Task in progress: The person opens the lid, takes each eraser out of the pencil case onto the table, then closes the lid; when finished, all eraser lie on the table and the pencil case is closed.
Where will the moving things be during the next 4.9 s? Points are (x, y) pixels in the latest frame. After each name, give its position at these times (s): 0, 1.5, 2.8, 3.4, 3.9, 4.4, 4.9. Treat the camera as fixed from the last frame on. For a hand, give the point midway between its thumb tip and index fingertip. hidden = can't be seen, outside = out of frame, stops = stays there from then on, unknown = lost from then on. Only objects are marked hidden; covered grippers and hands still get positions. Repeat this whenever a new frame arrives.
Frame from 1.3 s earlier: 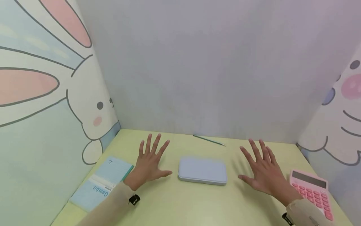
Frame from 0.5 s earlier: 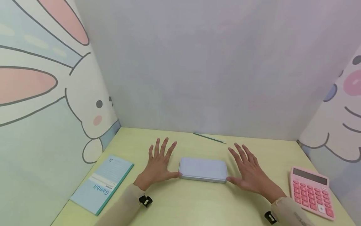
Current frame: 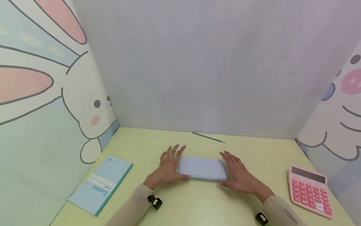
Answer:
right hand: (221, 169) (211, 172) (218, 167) (221, 155) (222, 148) (227, 149) (225, 160)

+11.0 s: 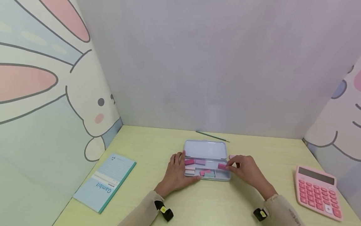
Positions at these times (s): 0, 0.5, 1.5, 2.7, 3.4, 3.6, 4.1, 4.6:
dark pink eraser: (223, 166) (235, 159) (248, 159) stops
light blue eraser: (210, 175) (210, 175) (210, 175) (210, 175) (209, 175) (209, 175) (212, 171) (225, 167)
right hand: (229, 171) (243, 162) (253, 161) (218, 173) (211, 177) (211, 177) (216, 173) (230, 168)

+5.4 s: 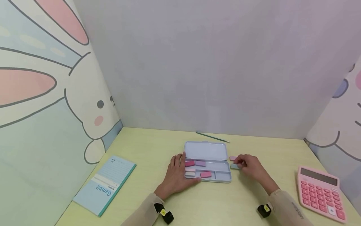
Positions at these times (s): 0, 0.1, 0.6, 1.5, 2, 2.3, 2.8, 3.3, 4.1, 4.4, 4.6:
bright pink eraser: (206, 175) (206, 175) (206, 175) (206, 175) (205, 175) (205, 176) (205, 175) (206, 175) (212, 170) (223, 169) (230, 169)
right hand: (240, 168) (240, 168) (239, 167) (216, 176) (208, 176) (208, 177) (207, 177) (206, 177) (215, 172) (226, 171) (232, 172)

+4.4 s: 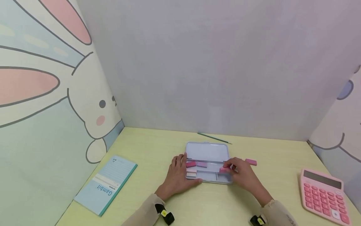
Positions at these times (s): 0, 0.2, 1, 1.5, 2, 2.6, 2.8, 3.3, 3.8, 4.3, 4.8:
bright pink eraser: (225, 170) (232, 170) (251, 170) stops
purple eraser: (202, 164) (202, 164) (202, 164) (202, 164) (202, 164) (202, 164) (202, 164) (202, 164) (204, 165) (221, 165) (238, 169)
right hand: (228, 172) (234, 173) (255, 171) (254, 169) (238, 163) (215, 165) (210, 168) (207, 169) (209, 168) (228, 169) (246, 174)

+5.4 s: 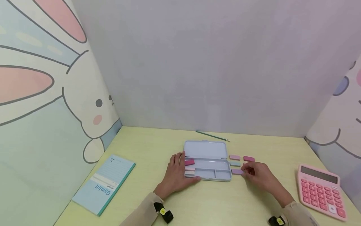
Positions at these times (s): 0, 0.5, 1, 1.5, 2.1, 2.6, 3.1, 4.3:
pale pink eraser: (190, 168) (190, 168) (190, 168) (190, 168) (190, 168) (190, 169) (204, 167) (251, 174)
right hand: (244, 176) (237, 170) (211, 169) (198, 171) (193, 173) (193, 172) (209, 169) (257, 172)

